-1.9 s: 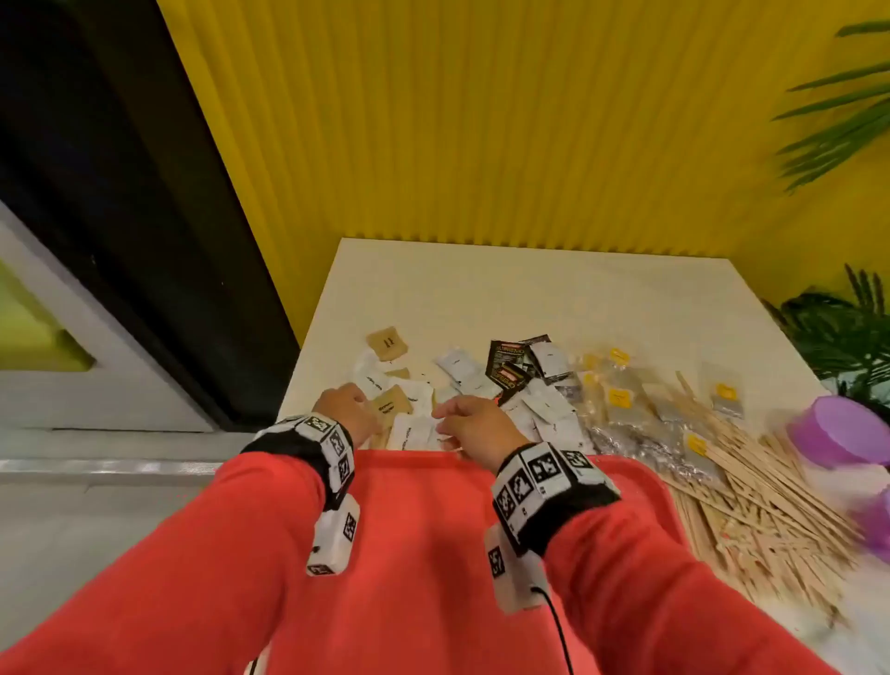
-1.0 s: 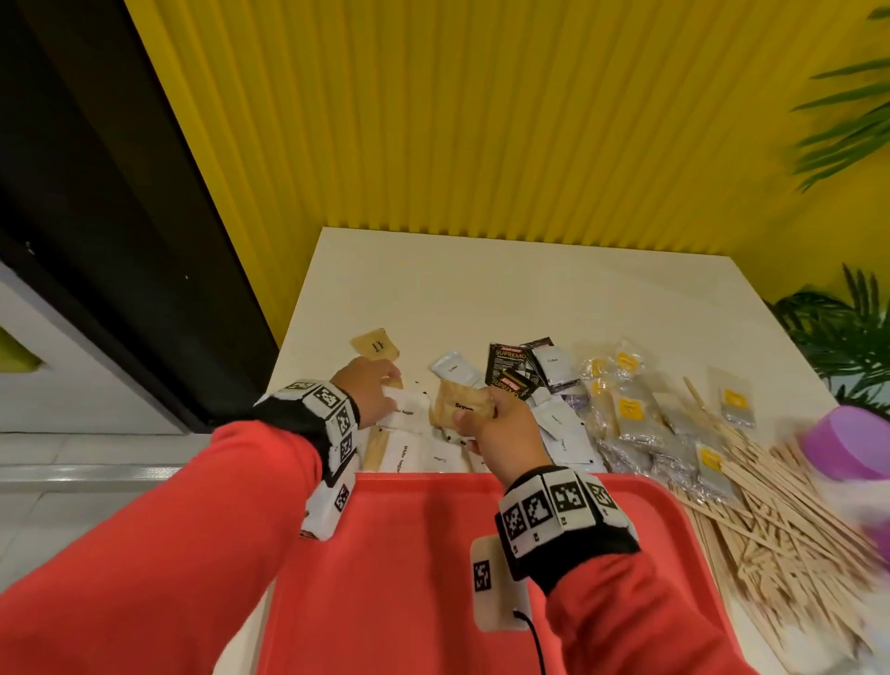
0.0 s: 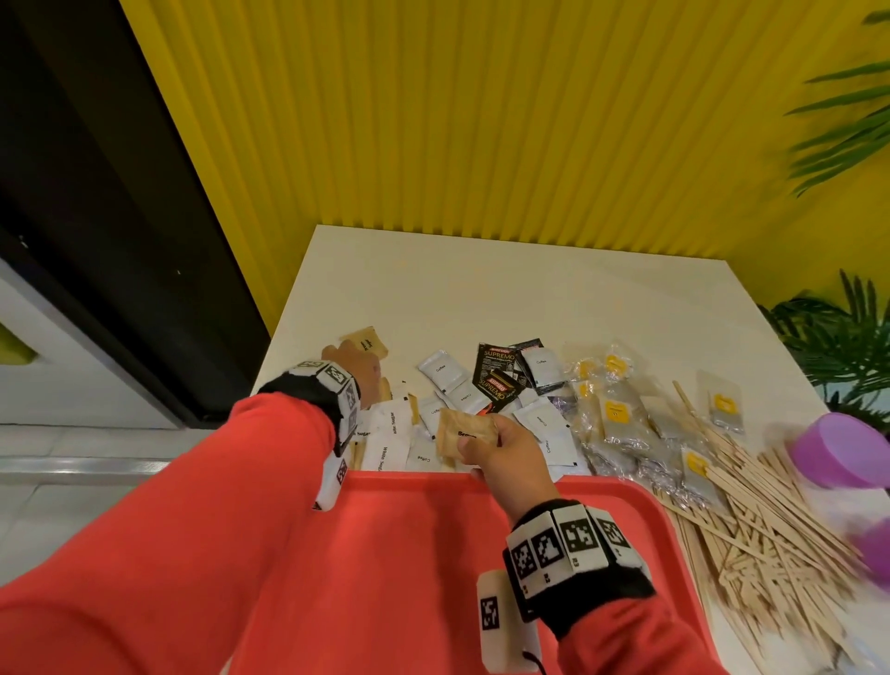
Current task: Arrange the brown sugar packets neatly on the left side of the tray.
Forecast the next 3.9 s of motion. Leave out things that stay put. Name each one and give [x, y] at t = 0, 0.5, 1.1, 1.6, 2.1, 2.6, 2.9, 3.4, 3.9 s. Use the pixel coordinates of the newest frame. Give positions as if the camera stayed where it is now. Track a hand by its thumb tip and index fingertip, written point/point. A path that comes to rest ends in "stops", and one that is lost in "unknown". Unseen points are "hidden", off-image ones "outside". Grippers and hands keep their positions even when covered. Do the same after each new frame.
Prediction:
stack of brown sugar packets: [464, 434] [457, 434] [450, 406] [451, 403] [473, 427] [479, 430] [469, 420] [471, 466] [494, 463]
brown sugar packet: [364, 342] [364, 342] hidden hidden [381, 352] [410, 317] [466, 405] hidden hidden
brown sugar packet: [384, 390] [385, 388] [413, 360] [453, 387] hidden hidden hidden hidden hidden
left hand: [375, 384]/[375, 379] [384, 391]/[383, 387] [421, 341]/[421, 342] [397, 336]/[390, 336] [387, 352]/[370, 355] [414, 328]/[409, 293] [469, 377]/[477, 375] [473, 449]/[476, 435] [500, 426]/[504, 449]
right hand: [462, 443]/[462, 439] [454, 444]/[451, 440] [451, 407]/[443, 391] [458, 415]/[471, 409] [473, 432]/[491, 394] [480, 437]/[476, 429] [471, 425]/[472, 425] [464, 469]/[487, 421] [485, 461]/[490, 438]

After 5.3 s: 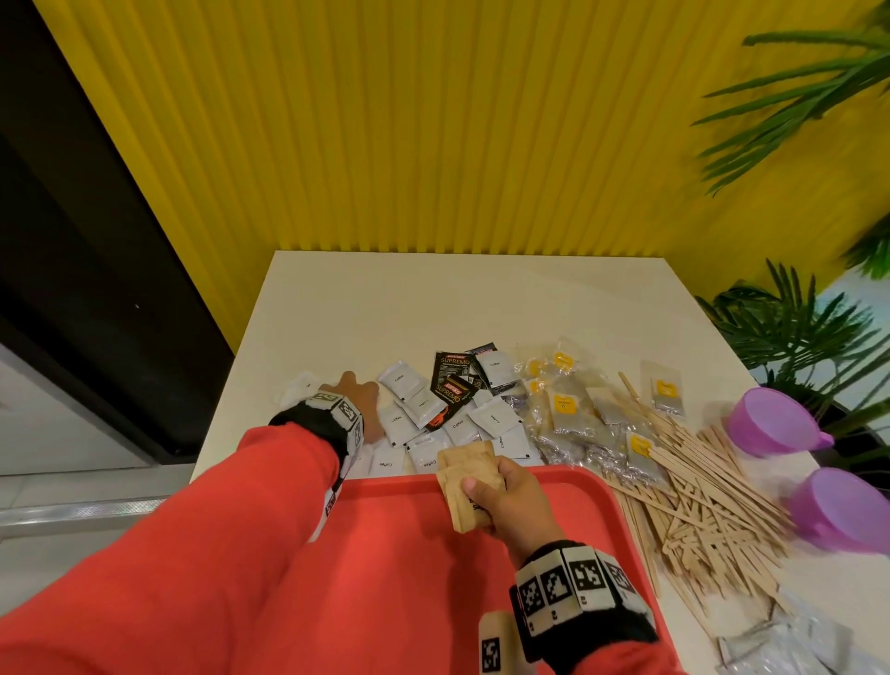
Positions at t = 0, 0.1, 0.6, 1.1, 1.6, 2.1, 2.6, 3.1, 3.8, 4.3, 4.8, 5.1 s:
stack of brown sugar packets: [469, 483] [468, 483] [462, 486] [437, 476] [343, 508] [280, 536] [269, 537] [274, 533] [264, 542] [264, 544] [271, 549] [271, 549]
brown sugar packet: hidden hidden hidden [362, 387] [341, 461] hidden hidden hidden hidden hidden hidden hidden
left hand: [377, 427]/[367, 407] [378, 417]/[370, 397] [358, 391]/[365, 395] [343, 375]/[347, 373] [329, 479]/[329, 475] [266, 508]/[259, 507] [259, 491]/[275, 480] [265, 474]/[287, 466] [267, 500]/[275, 489] [260, 492]/[273, 494] [316, 445]/[325, 443] [313, 431]/[304, 443]
right hand: [464, 483]/[465, 473] [462, 482]/[463, 471] [456, 487]/[455, 471] [433, 468]/[430, 455] [348, 505]/[346, 485] [300, 526]/[314, 515] [292, 540]/[306, 533] [300, 534]/[317, 511] [305, 537]/[305, 535] [310, 535]/[306, 541] [343, 516]/[335, 516] [359, 504]/[350, 505]

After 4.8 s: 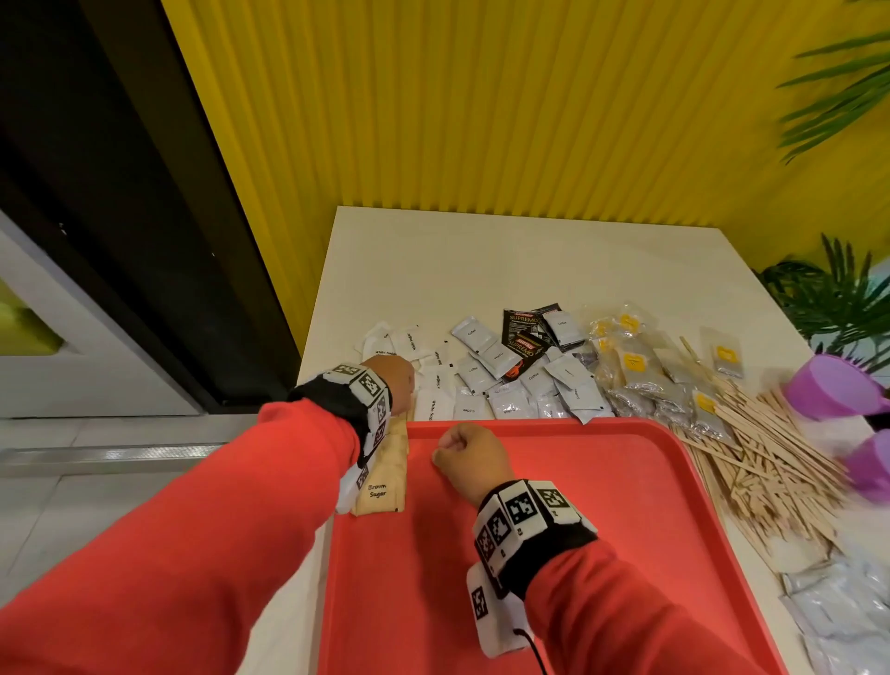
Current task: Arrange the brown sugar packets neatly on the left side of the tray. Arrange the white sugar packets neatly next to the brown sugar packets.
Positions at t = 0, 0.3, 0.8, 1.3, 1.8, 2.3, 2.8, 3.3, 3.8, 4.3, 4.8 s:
brown sugar packet: [407, 407] [408, 407] [410, 411] [444, 428] [379, 504] hidden hidden hidden hidden hidden hidden
bunch of white sugar packets: hidden hidden hidden hidden hidden hidden [401, 400] [430, 358] [461, 355] [489, 395] [559, 457]
left hand: [405, 389]/[408, 388] [401, 375]/[399, 385] [412, 390]/[410, 392] [426, 437]/[433, 423] [368, 489]/[369, 487] [366, 443]/[365, 438] [399, 395]/[372, 369] [420, 360]/[412, 348] [426, 356]/[425, 344] [465, 398]/[466, 372] [463, 430]/[462, 430]
right hand: [437, 452]/[435, 450] [452, 442]/[449, 441] [464, 432]/[461, 431] [444, 429]/[444, 408] [396, 501]/[406, 490] [409, 468]/[419, 473] [445, 417]/[441, 420] [424, 369]/[435, 346] [493, 365]/[496, 358] [509, 398]/[505, 388] [562, 455]/[566, 453]

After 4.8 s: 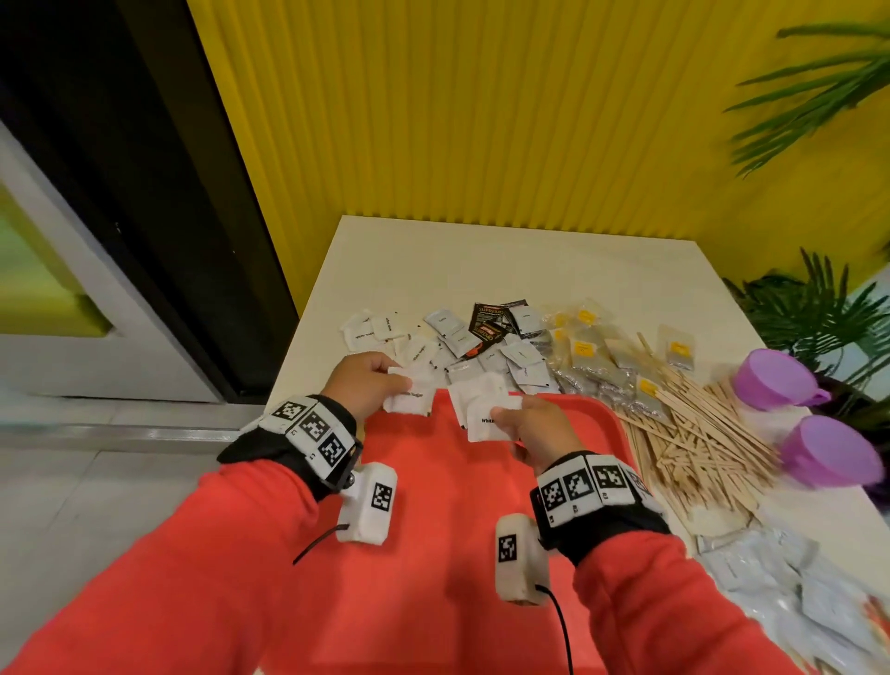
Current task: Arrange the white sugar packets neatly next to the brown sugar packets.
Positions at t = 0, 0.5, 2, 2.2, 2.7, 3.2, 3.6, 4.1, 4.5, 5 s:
bunch of white sugar packets: [483, 408] [424, 465] [329, 489] [322, 483] [321, 479] [326, 454] stops
white sugar packet: hidden [375, 366] [375, 366] [375, 366] [375, 366] [375, 366] [383, 368] [402, 342] [421, 349] [436, 368]
bunch of white sugar packets: [371, 328] [371, 328] [371, 328] [371, 328] [371, 328] [371, 328] [371, 328] [378, 327] [383, 325] [386, 339]
left hand: [407, 384]/[403, 381] [324, 451]/[327, 442] [341, 451]/[354, 457] [339, 443]/[354, 450] [339, 441]/[353, 444] [352, 358]/[357, 351] [371, 373]/[370, 364] [403, 342]/[410, 336] [384, 328]/[373, 308] [369, 348]/[370, 329]
right hand: [491, 411]/[493, 407] [438, 467]/[439, 455] [367, 505]/[367, 491] [355, 489]/[363, 488] [345, 494]/[365, 480] [411, 381]/[409, 387] [414, 384]/[409, 377] [417, 345]/[412, 341] [439, 362]/[430, 348] [454, 379]/[447, 367]

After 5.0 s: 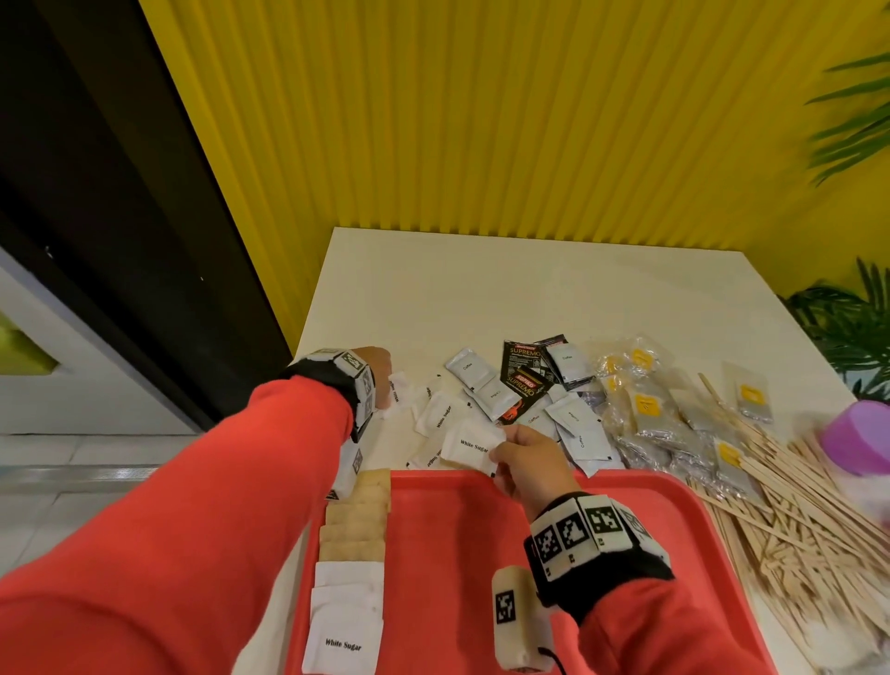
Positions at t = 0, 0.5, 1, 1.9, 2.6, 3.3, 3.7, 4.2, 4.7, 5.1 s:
white sugar packet: [471, 444] [491, 477] [541, 553] [591, 547] [549, 603] [540, 608] [491, 656] outside outside outside
bunch of white sugar packets: [398, 390] [382, 369] [501, 507] [517, 535] [515, 531] [530, 567] [473, 612] [385, 672] outside outside
left hand: [379, 406]/[378, 377] [389, 367]/[402, 361] [511, 519]/[499, 468] [496, 525]/[517, 497] [507, 515]/[521, 498] [523, 573]/[520, 545] [470, 601]/[468, 588] [338, 657]/[345, 632] [345, 636]/[348, 621] [349, 652]/[336, 649]
right hand: [494, 456]/[487, 445] [511, 487]/[501, 475] [559, 543]/[557, 544] [604, 531]/[610, 549] [558, 572]/[552, 581] [546, 604]/[555, 571] [484, 649]/[490, 636] outside outside outside

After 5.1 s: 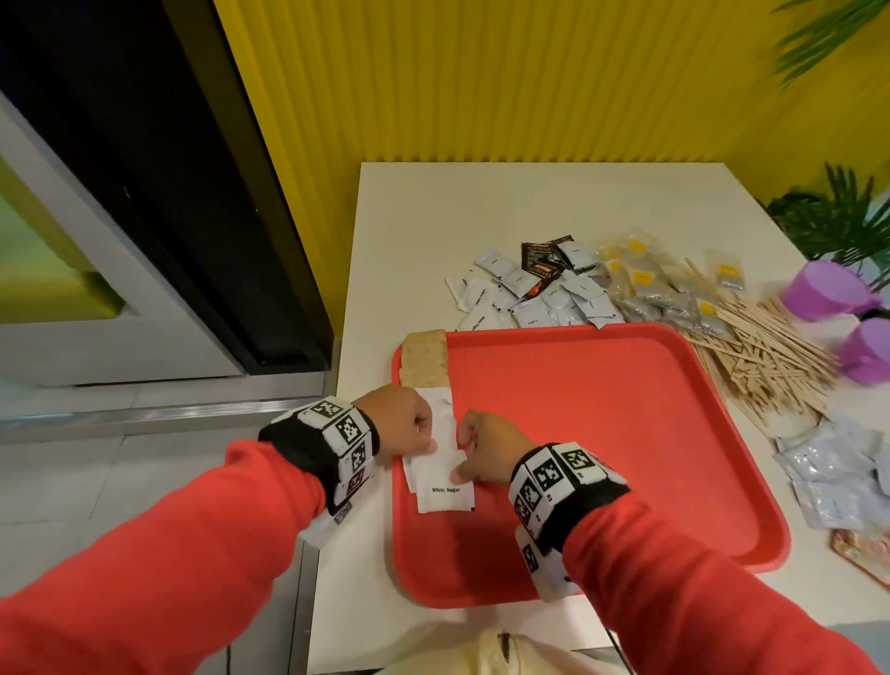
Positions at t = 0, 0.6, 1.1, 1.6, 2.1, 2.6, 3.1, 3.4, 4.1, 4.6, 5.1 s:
white sugar packet: [444, 482] [444, 502] [443, 501] [444, 494] [441, 510] stops
bunch of white sugar packets: [431, 463] [427, 481] [426, 478] [428, 471] [434, 478] stops
bunch of white sugar packets: [469, 298] [469, 298] [469, 298] [469, 298] [469, 298] [469, 298] [469, 298] [487, 301] [466, 314] [523, 305] [461, 340]
left hand: [435, 438]/[425, 439] [415, 459]/[403, 444] [406, 462]/[401, 443] [407, 433]/[406, 429] [420, 469]/[408, 446] [425, 447]/[413, 441] [477, 311]/[470, 284] [488, 322]/[470, 275] [466, 299]/[459, 290] [530, 305]/[531, 284] [469, 337]/[467, 292]
right hand: [452, 479]/[462, 448] [453, 495]/[457, 465] [450, 491]/[456, 463] [453, 484]/[465, 458] [451, 498]/[468, 485] [443, 470]/[470, 463] [517, 371]/[532, 374] [545, 357]/[557, 357] [553, 337]/[554, 337] [545, 290]/[542, 288] [540, 372]/[523, 328]

